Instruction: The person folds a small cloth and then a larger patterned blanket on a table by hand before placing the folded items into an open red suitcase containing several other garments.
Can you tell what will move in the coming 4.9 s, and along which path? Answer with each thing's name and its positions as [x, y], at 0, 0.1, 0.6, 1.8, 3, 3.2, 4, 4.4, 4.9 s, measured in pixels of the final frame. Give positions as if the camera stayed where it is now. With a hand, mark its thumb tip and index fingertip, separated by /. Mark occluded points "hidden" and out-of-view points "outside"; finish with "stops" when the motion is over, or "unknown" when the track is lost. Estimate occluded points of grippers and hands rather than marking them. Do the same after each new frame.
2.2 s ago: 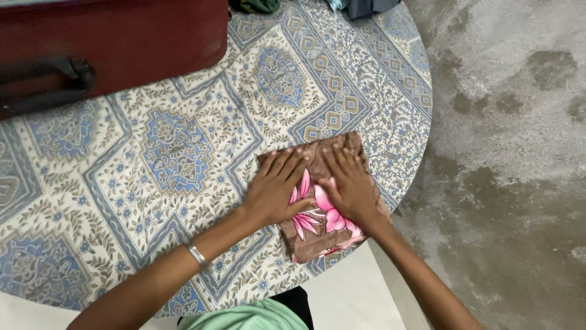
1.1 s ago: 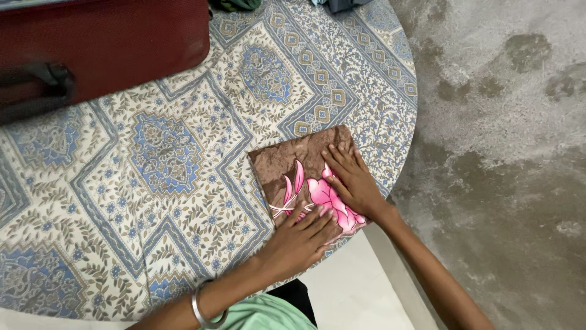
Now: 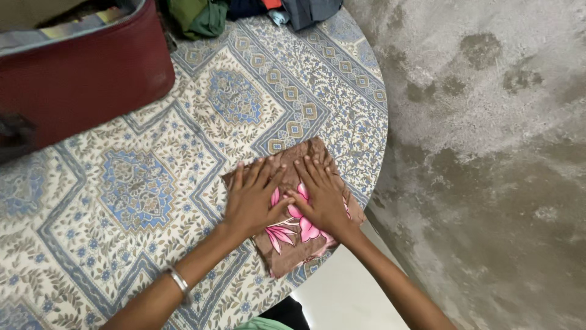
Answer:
left hand: [288, 200]/[282, 166] [287, 202]/[278, 166] [295, 216]/[288, 183] [283, 205]/[272, 170] [226, 181]/[224, 178] [225, 182]/[223, 179] [253, 205]/[252, 176] [253, 202]/[254, 173] [261, 208]/[260, 185]
right hand: [292, 196]/[298, 162] [298, 193]/[306, 160] [294, 198]/[291, 171] [288, 163]/[289, 136] [313, 135]/[317, 140] [313, 136]/[318, 140] [250, 211]/[253, 173] [294, 179]/[298, 150] [285, 190]/[295, 153]

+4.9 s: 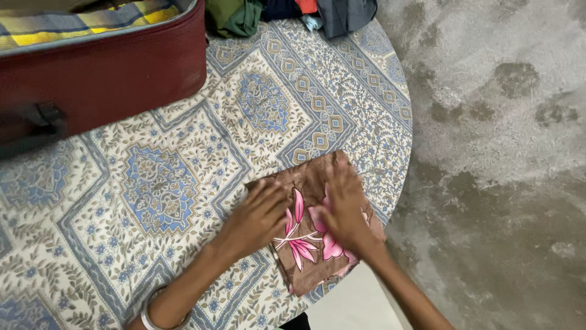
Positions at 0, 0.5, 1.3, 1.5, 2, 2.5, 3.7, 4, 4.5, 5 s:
folded brown floral cloth: [317, 220] [317, 220] [317, 220] [317, 220] [317, 220] [317, 220] [317, 220] [317, 220] [326, 216] [332, 218]
left hand: [290, 224]/[291, 199] [295, 226]/[299, 198] [351, 269]/[339, 218] [352, 279]/[343, 226] [348, 284]/[338, 237] [349, 269]/[347, 250] [324, 243]/[331, 219] [299, 202]/[290, 178] [290, 191]/[276, 185] [302, 218]/[291, 200]
right hand: [316, 207]/[330, 170] [323, 202]/[323, 171] [337, 226]/[337, 203] [343, 222]/[338, 202] [346, 214]/[359, 187] [343, 231]/[344, 203] [341, 221]/[354, 195] [340, 211]/[357, 187] [345, 206]/[364, 185] [345, 207]/[365, 186]

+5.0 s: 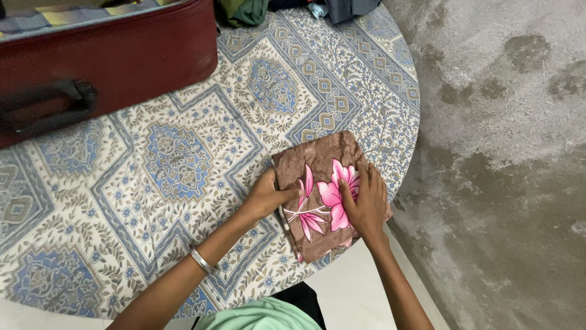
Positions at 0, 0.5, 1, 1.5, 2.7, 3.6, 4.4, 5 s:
folded brown floral cloth: [330, 195] [328, 196] [329, 192] [336, 115] [306, 164] [301, 154] [302, 156] [297, 150]
left hand: [299, 192]/[290, 177] [293, 190]/[291, 178] [292, 183]/[291, 178] [299, 97]/[300, 99] [291, 118]/[286, 109] [288, 120]/[286, 116] [289, 119]/[287, 116] [290, 115]/[290, 115]
right hand: [342, 183]/[362, 163] [349, 147]/[356, 135] [351, 137]/[350, 134] [408, 74]/[405, 65] [327, 128]/[331, 112] [306, 121]/[305, 114] [302, 117]/[296, 111] [301, 119]/[300, 117]

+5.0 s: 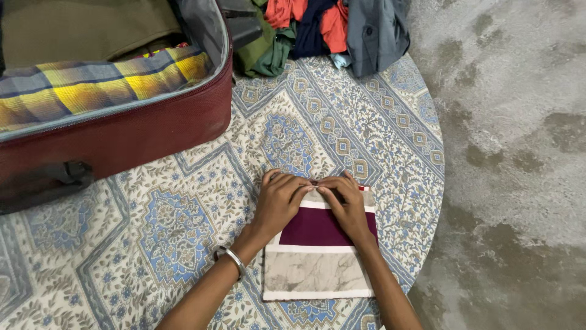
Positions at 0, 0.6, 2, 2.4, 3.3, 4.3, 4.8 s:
folded brown floral cloth: [319, 240] [321, 239] [323, 239] [323, 245] [329, 250] [335, 257] [335, 257]
left hand: [310, 189]/[309, 188] [309, 189]/[305, 185] [306, 186]/[301, 181] [303, 188]/[296, 183] [297, 183]/[292, 182] [336, 236]/[330, 199] [330, 223]/[316, 186]
right hand: [321, 190]/[319, 187] [320, 190]/[321, 186] [329, 189]/[332, 174] [341, 195]/[345, 192] [345, 187]/[348, 187] [326, 238]/[338, 202] [362, 218]/[371, 191]

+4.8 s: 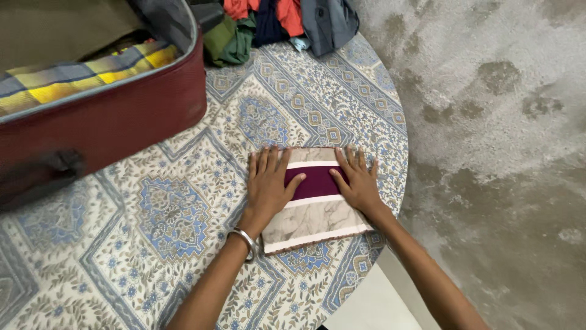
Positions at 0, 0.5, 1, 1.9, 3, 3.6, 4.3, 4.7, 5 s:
left hand: [303, 176]/[286, 147] [307, 183]/[295, 157] [292, 175]/[274, 148] [299, 208]/[291, 183] [304, 173]/[287, 145] [300, 179]/[274, 150] [298, 171]/[276, 142] [293, 172]/[285, 145] [293, 188]/[279, 160]
right hand: [332, 172]/[337, 148] [300, 184]/[299, 158] [309, 172]/[318, 146] [326, 167]/[326, 148] [322, 171]/[324, 154] [314, 173]/[325, 148] [308, 161]/[314, 137] [301, 162]/[314, 144] [310, 194]/[317, 165]

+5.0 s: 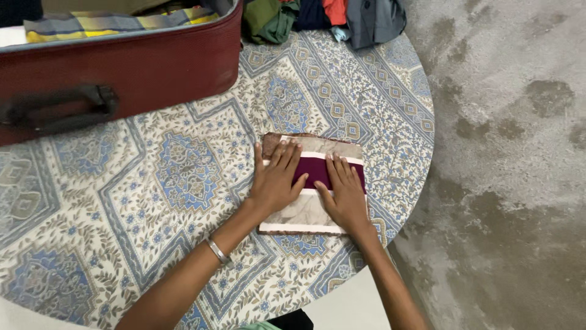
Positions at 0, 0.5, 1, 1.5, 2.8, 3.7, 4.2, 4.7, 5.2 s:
left hand: [304, 175]/[296, 145] [305, 188]/[305, 158] [308, 214]/[301, 178] [317, 207]/[307, 176] [325, 170]/[309, 140] [308, 228]/[302, 188] [282, 184]/[273, 167] stops
right hand: [319, 183]/[332, 156] [321, 182]/[331, 161] [330, 206]/[339, 177] [319, 204]/[322, 178] [323, 166]/[339, 143] [327, 212]/[332, 184] [345, 215]/[358, 194] stops

